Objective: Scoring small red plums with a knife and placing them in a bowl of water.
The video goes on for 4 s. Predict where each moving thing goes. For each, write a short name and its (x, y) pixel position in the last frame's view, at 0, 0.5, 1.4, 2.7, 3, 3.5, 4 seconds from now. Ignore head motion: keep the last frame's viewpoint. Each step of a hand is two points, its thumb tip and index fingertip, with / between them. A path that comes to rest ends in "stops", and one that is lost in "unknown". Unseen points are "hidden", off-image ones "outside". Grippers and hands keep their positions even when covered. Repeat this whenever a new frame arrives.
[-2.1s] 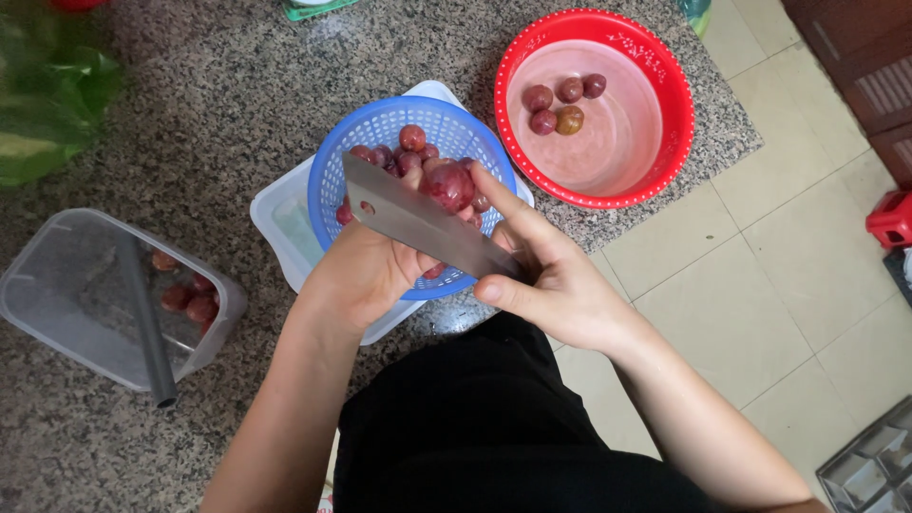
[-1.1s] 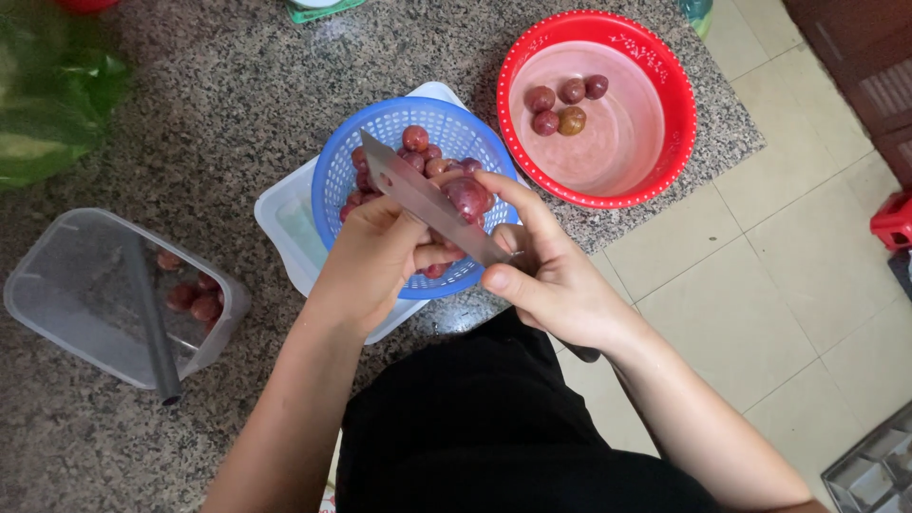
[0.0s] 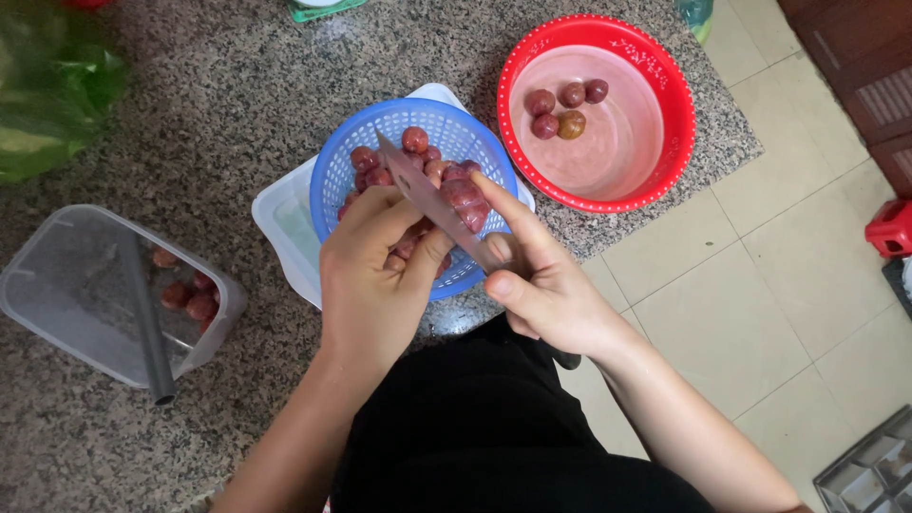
cleaver knife with black handle: (460, 234) (466, 217) (484, 222) (485, 253) (533, 231) (496, 232) (466, 261)
dark red plum: (465, 208) (467, 188) (474, 202) (479, 213) (482, 202) (470, 196) (467, 209)
left hand: (452, 225)/(443, 194) (457, 222)/(441, 183) (465, 231)/(448, 189) (469, 246)/(448, 189) (488, 243)/(465, 171) (462, 230)/(455, 172) (443, 224)/(453, 177)
right hand: (493, 283)/(480, 181) (496, 267)/(489, 173) (519, 274)/(490, 175) (519, 309)/(503, 181) (573, 265)/(494, 262) (527, 278)/(490, 177) (492, 309)/(492, 185)

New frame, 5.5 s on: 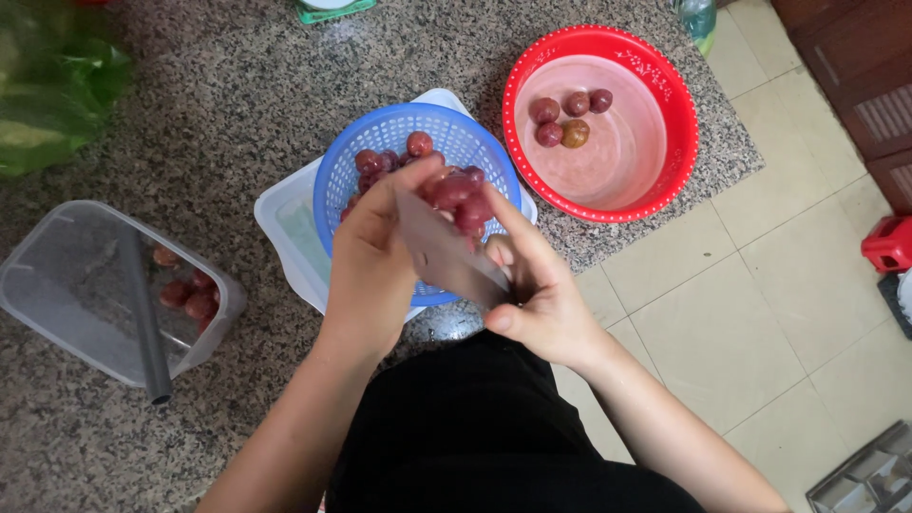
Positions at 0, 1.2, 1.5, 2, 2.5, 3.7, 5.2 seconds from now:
cleaver knife with black handle: (463, 271) (540, 217) (530, 219) (521, 220) (516, 218) (497, 218) (460, 197)
dark red plum: (460, 197) (446, 186) (456, 198) (462, 191) (466, 205) (466, 191) (457, 176)
left hand: (441, 217)/(437, 166) (413, 176)/(463, 186) (423, 183)/(460, 177) (439, 193)/(465, 171) (461, 225)/(471, 181) (465, 214)/(460, 181) (433, 190)/(447, 179)
right hand: (496, 326)/(493, 190) (579, 253)/(511, 182) (570, 247)/(488, 194) (559, 239)/(492, 225) (553, 239)/(492, 236) (531, 253)/(497, 174) (495, 246)/(479, 154)

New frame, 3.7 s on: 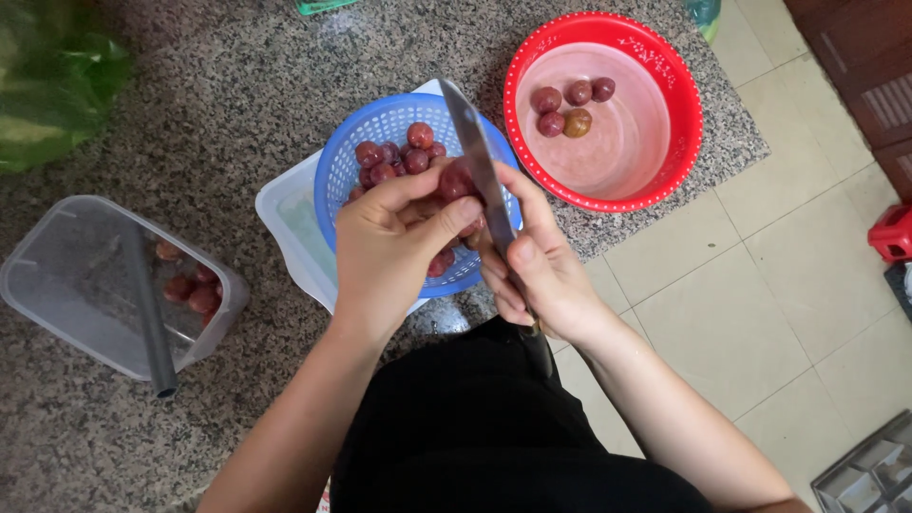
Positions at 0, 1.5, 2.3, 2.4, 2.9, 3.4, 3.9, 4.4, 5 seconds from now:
cleaver knife with black handle: (494, 211) (456, 190) (466, 187) (465, 186) (450, 203) (472, 197) (472, 199) (454, 205) (466, 205)
dark red plum: (463, 184) (454, 169) (456, 174) (455, 173) (452, 179) (455, 178) (450, 177) (442, 181) (450, 177)
left hand: (463, 208)/(457, 174) (429, 183)/(445, 172) (448, 205)/(432, 153) (447, 203)/(431, 152) (433, 201)/(438, 184) (448, 207)/(433, 162) (444, 203)/(432, 148) (430, 199)/(435, 161) (444, 214)/(425, 146)
right hand: (528, 247)/(495, 166) (491, 240)/(476, 146) (502, 234)/(472, 145) (502, 229)/(473, 145) (487, 260)/(474, 154) (504, 243)/(478, 148) (510, 241)/(472, 146) (495, 257)/(472, 153) (506, 256)/(478, 153)

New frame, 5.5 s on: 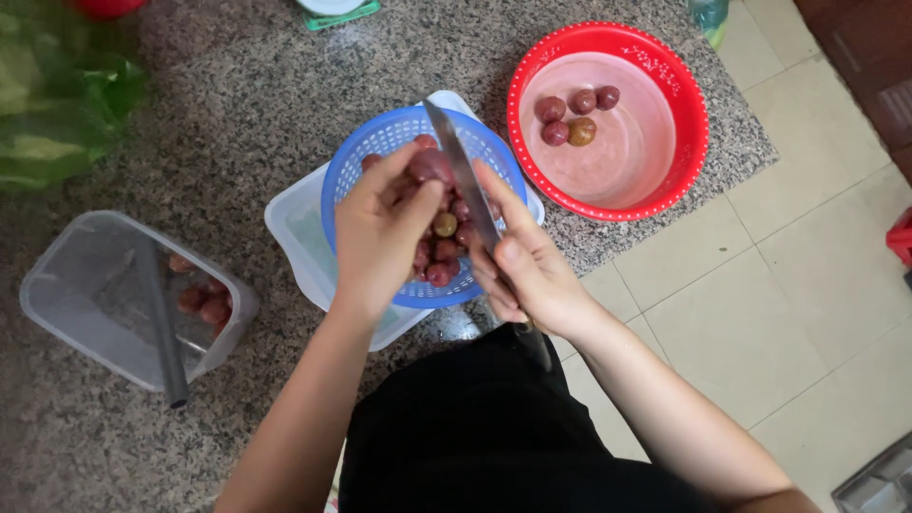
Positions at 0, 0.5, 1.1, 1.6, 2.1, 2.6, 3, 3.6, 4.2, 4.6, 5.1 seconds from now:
cleaver knife with black handle: (479, 214) (678, 213) (700, 222) (615, 190) (641, 209) (647, 208) (636, 192) (615, 196) (596, 206) (535, 232) (484, 215)
dark red plum: (432, 171) (545, 137) (532, 138) stops
red and yellow-green plum: hidden hidden hidden hidden hidden hidden hidden hidden (454, 190) (478, 182) (483, 185)
left hand: (439, 193)/(423, 150) (552, 148)/(546, 129) (530, 110)/(534, 95) (358, 206)/(363, 200) (402, 214)/(397, 188) (364, 205)/(369, 186) (370, 186)/(373, 172) (461, 219)/(450, 199) (465, 196)/(451, 184) (465, 184)/(482, 176) (463, 199)/(474, 185)
right hand: (509, 246)/(479, 170) (719, 186)/(646, 196) (703, 223)/(670, 209) (613, 201)/(593, 202) (626, 215)/(610, 235) (677, 201)/(630, 216) (656, 195)/(620, 188) (627, 202)/(599, 192) (610, 212)/(582, 216) (539, 243)/(533, 187) (502, 260)/(513, 182)

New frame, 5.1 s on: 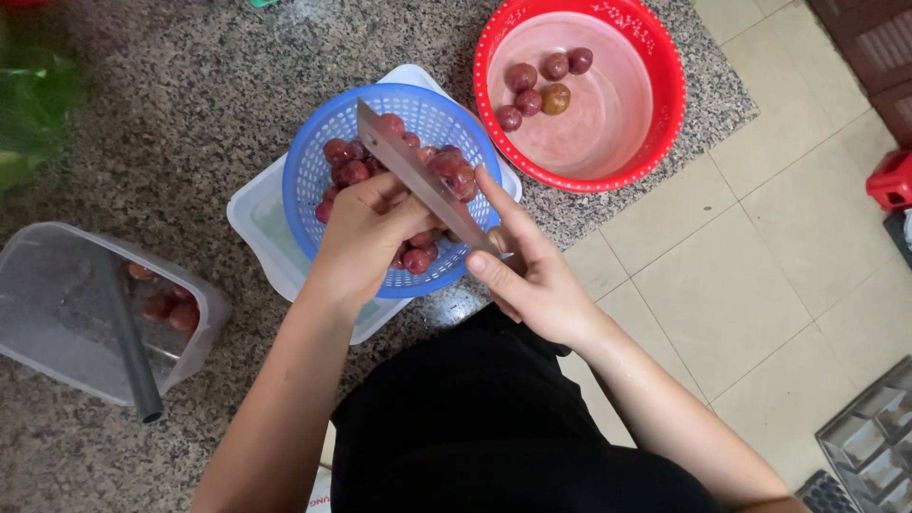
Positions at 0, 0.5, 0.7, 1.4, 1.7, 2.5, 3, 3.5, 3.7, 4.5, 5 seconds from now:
cleaver knife with black handle: (452, 212) (448, 217) (447, 213) (453, 204) (447, 218) (457, 202) (449, 220) (451, 213) (453, 209) (467, 206) (485, 193)
left hand: (430, 195)/(443, 177) (442, 213)/(454, 196) (443, 212)/(456, 188) (441, 202)/(450, 170) (423, 189)/(439, 177) (448, 215)/(437, 181) (432, 205)/(440, 187) (450, 217)/(441, 169) (455, 217)/(445, 177) (453, 217)/(440, 178) (455, 204)/(430, 155)
right hand: (471, 260)/(483, 174) (472, 262)/(479, 185) (474, 259)/(479, 183) (477, 257)/(494, 170) (470, 275)/(490, 169) (479, 256)/(492, 160) (476, 278)/(491, 168) (476, 274)/(492, 163) (478, 271)/(490, 162) (496, 249)/(478, 164) (522, 227)/(467, 165)

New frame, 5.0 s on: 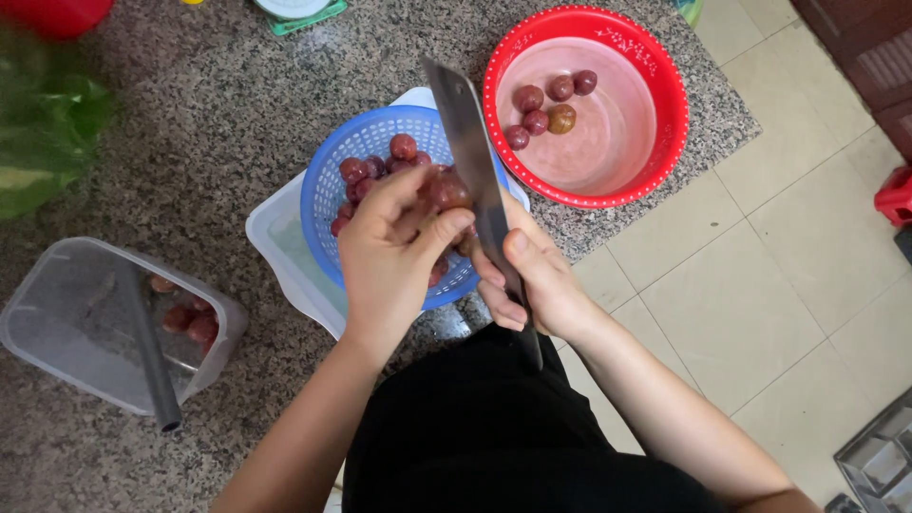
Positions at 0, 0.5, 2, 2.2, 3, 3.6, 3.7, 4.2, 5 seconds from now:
cleaver knife with black handle: (486, 202) (465, 215) (484, 198) (483, 199) (467, 211) (468, 213) (470, 215) (469, 214) (494, 202)
left hand: (457, 213)/(432, 167) (440, 219)/(428, 170) (442, 199)/(448, 169) (448, 206)/(452, 178) (444, 216)/(434, 181) (450, 226)/(428, 188) (450, 227)/(430, 191) (451, 218)/(444, 186) (469, 223)/(457, 184)
right hand: (522, 234)/(468, 176) (503, 253)/(461, 175) (515, 222)/(477, 169) (514, 223)/(475, 164) (492, 237)/(473, 177) (499, 247)/(476, 179) (500, 250)/(477, 175) (500, 258)/(484, 168) (527, 233)/(476, 178)

